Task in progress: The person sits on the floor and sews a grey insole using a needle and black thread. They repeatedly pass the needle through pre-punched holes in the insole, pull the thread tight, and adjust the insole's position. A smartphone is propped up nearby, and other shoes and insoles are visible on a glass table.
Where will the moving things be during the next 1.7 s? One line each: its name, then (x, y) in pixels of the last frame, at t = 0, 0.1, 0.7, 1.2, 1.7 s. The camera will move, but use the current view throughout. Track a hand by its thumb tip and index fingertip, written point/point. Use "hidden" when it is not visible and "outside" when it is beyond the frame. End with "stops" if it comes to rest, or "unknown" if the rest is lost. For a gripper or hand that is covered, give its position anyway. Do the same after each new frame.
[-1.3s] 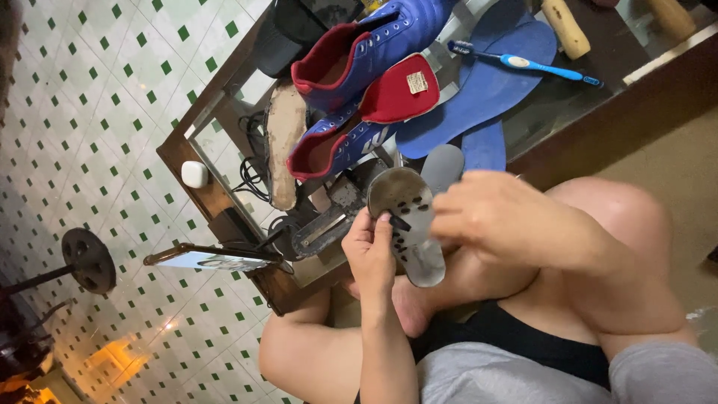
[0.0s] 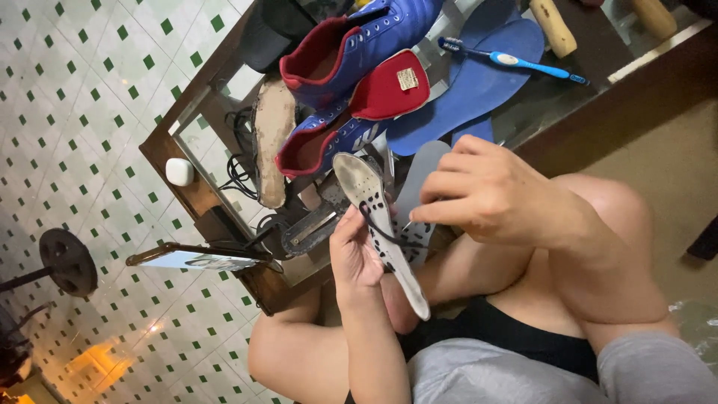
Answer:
right hand: (441, 212)/(415, 212) (432, 214)/(414, 216) (419, 235)/(403, 235) (429, 226)/(409, 225) (416, 233)/(396, 229)

